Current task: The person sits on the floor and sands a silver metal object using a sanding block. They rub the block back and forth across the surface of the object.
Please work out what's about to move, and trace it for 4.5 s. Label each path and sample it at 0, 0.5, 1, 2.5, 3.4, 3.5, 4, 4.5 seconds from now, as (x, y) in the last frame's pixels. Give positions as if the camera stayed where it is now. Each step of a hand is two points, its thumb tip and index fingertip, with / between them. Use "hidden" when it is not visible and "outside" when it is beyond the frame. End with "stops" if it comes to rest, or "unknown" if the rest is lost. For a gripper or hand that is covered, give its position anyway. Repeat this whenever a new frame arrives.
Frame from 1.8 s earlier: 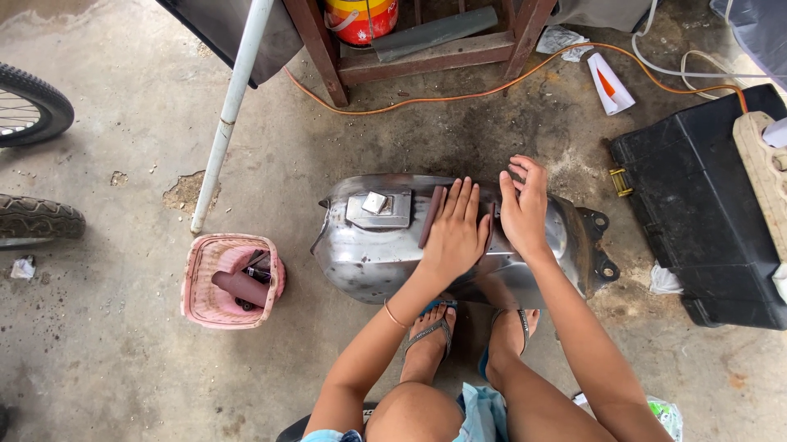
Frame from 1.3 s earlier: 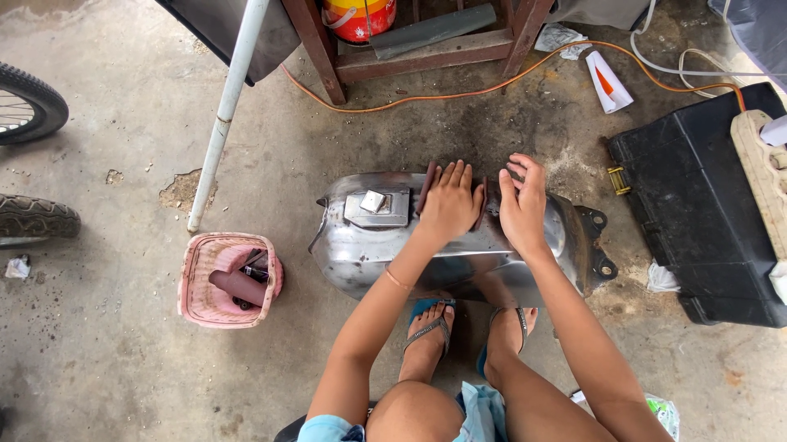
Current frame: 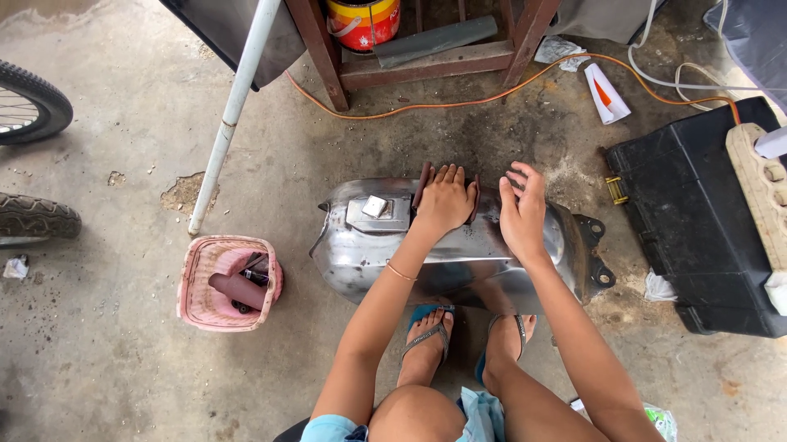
maroon sandpaper sheet: (445, 195) (451, 233) (448, 202) (450, 198) (445, 193) (445, 193) (452, 233) (447, 203)
left hand: (475, 185)/(460, 170) (482, 223)/(470, 193) (478, 191)/(464, 175) (482, 188)/(470, 173) (475, 184)/(462, 172) (475, 183)/(462, 172) (481, 224)/(467, 194) (479, 193)/(465, 174)

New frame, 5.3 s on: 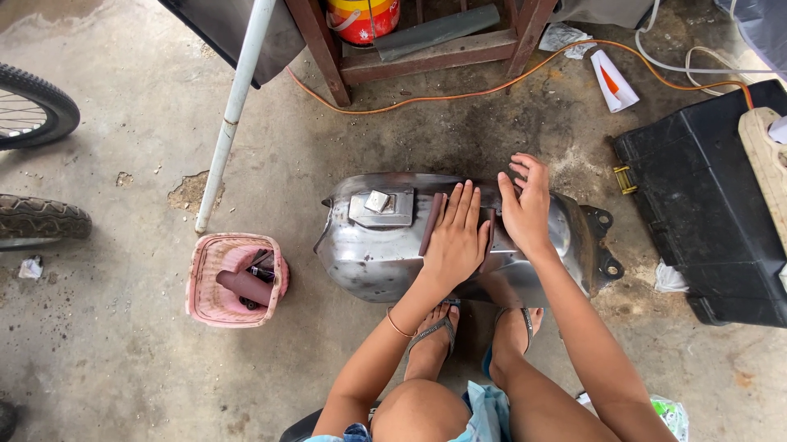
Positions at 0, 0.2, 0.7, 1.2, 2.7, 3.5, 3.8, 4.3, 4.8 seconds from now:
maroon sandpaper sheet: (457, 230) (458, 223) (462, 190) (463, 233) (459, 226) (453, 208) (455, 236) (457, 193) (460, 215)
left hand: (489, 220)/(477, 189) (490, 213)/(478, 185) (492, 179)/(478, 169) (495, 224)/(486, 192) (490, 217)/(479, 187) (481, 195)/(466, 173) (485, 224)/(472, 194) (487, 182)/(472, 168) (490, 205)/(477, 177)

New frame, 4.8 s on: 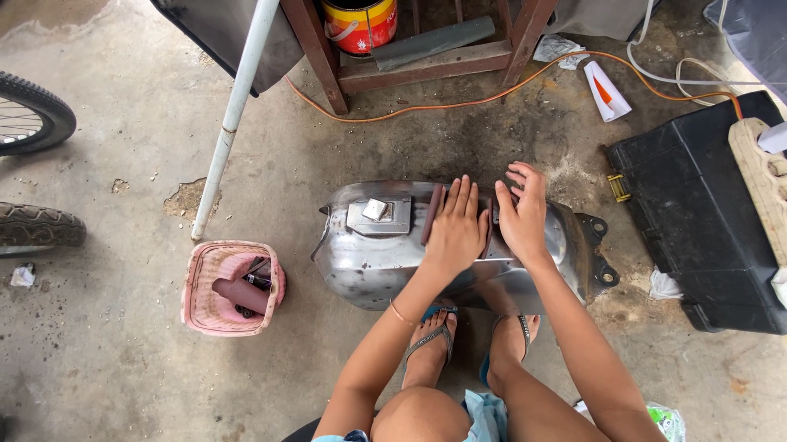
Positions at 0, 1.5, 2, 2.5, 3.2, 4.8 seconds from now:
maroon sandpaper sheet: (457, 221) (461, 238) (462, 195) (459, 225) (456, 201) (446, 208)
left hand: (487, 211)/(474, 184) (491, 226)/(478, 196) (491, 186)/(476, 179) (489, 218)/(478, 191) (484, 192)/(471, 176) (477, 197)/(463, 179)

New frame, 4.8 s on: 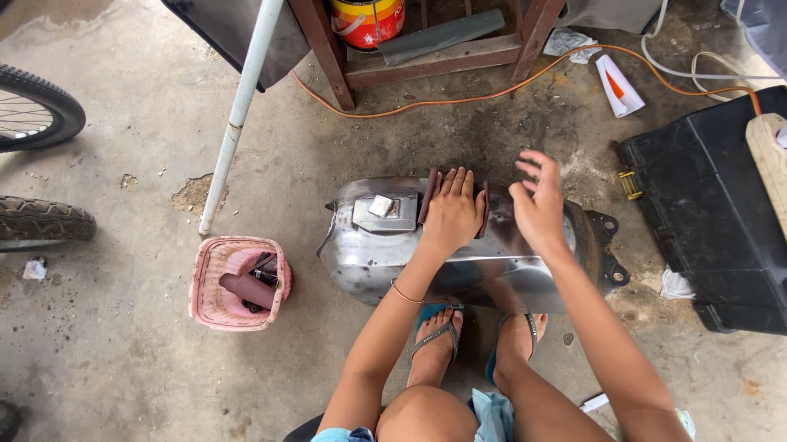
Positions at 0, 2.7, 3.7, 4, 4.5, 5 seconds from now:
right hand: (516, 187)/(525, 156) (647, 219)/(649, 196) (500, 187)/(501, 176) (495, 189)/(500, 178) stops

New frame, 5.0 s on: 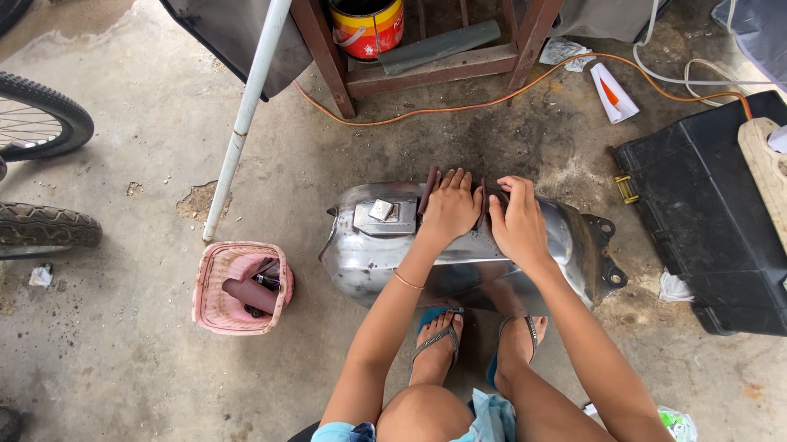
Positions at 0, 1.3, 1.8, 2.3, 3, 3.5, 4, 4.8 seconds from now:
maroon sandpaper sheet: (451, 199) (446, 204) (450, 235) (447, 208) (452, 239) (448, 200) (451, 232) (450, 205)
left hand: (479, 190)/(467, 177) (475, 192)/(461, 177) (480, 224)/(469, 197) (477, 197)/(465, 179) (483, 231)/(472, 201) (476, 190)/(463, 175) (481, 221)/(469, 194) (479, 194)/(466, 178)

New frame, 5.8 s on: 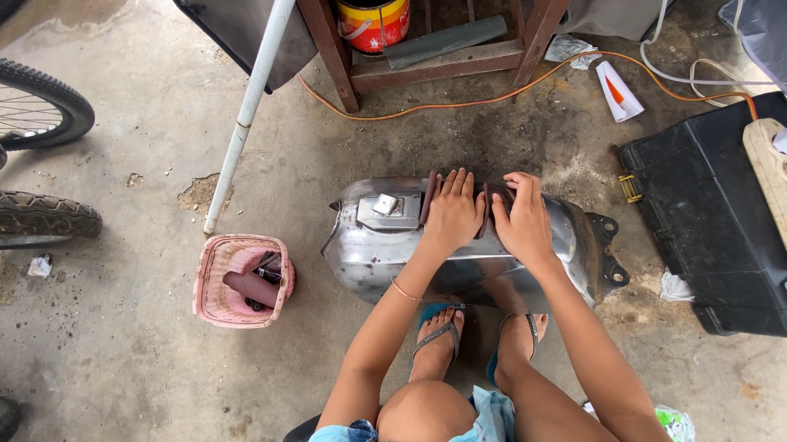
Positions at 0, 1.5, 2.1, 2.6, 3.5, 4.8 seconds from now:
maroon sandpaper sheet: (454, 204) (452, 208) (452, 217) (451, 209) (455, 229) (454, 212)
left hand: (484, 193)/(470, 175) (481, 197)/(471, 178) (481, 204)/(471, 183) (480, 197)/(470, 178) (483, 217)/(473, 191) (484, 202)/(474, 177)

